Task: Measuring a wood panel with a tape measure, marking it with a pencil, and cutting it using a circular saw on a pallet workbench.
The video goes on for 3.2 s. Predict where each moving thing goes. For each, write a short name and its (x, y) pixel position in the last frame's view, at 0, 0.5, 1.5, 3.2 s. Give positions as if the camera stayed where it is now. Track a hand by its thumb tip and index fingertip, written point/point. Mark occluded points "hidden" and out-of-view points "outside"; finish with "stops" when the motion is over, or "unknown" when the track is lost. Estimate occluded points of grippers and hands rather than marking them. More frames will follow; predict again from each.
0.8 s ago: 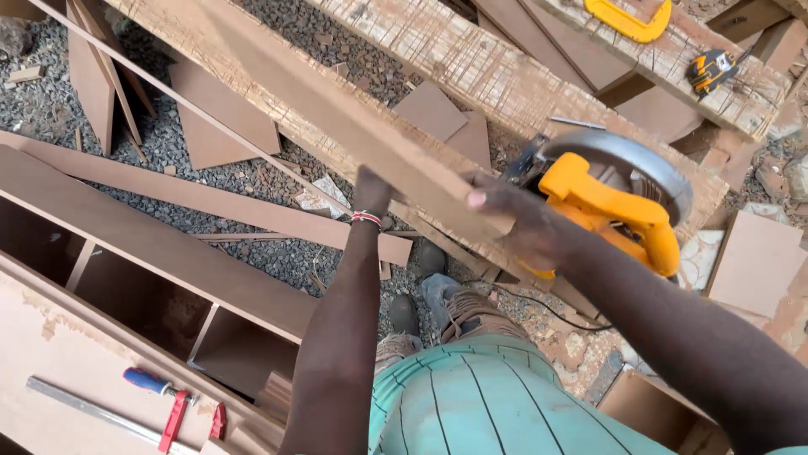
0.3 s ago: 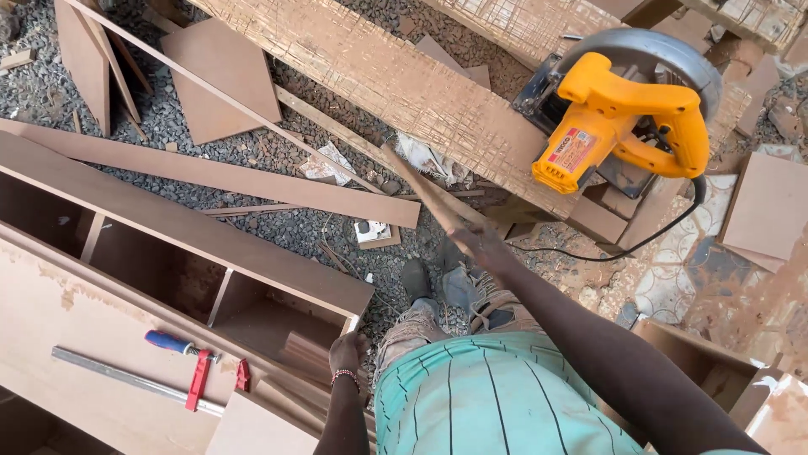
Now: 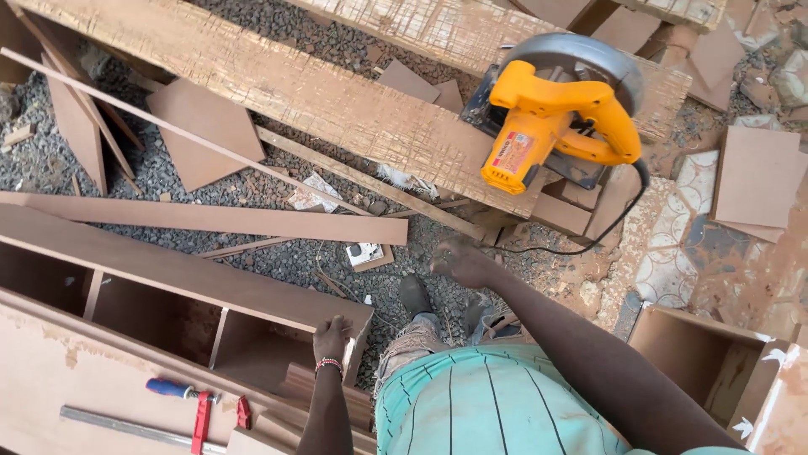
yellow circular saw: (555, 116) (542, 116) outside hidden
left hand: (344, 315)/(344, 319) (506, 134)/(504, 149) (748, 311)/(736, 306) outside
right hand: (429, 270)/(434, 265) (582, 153)/(597, 103) outside unknown

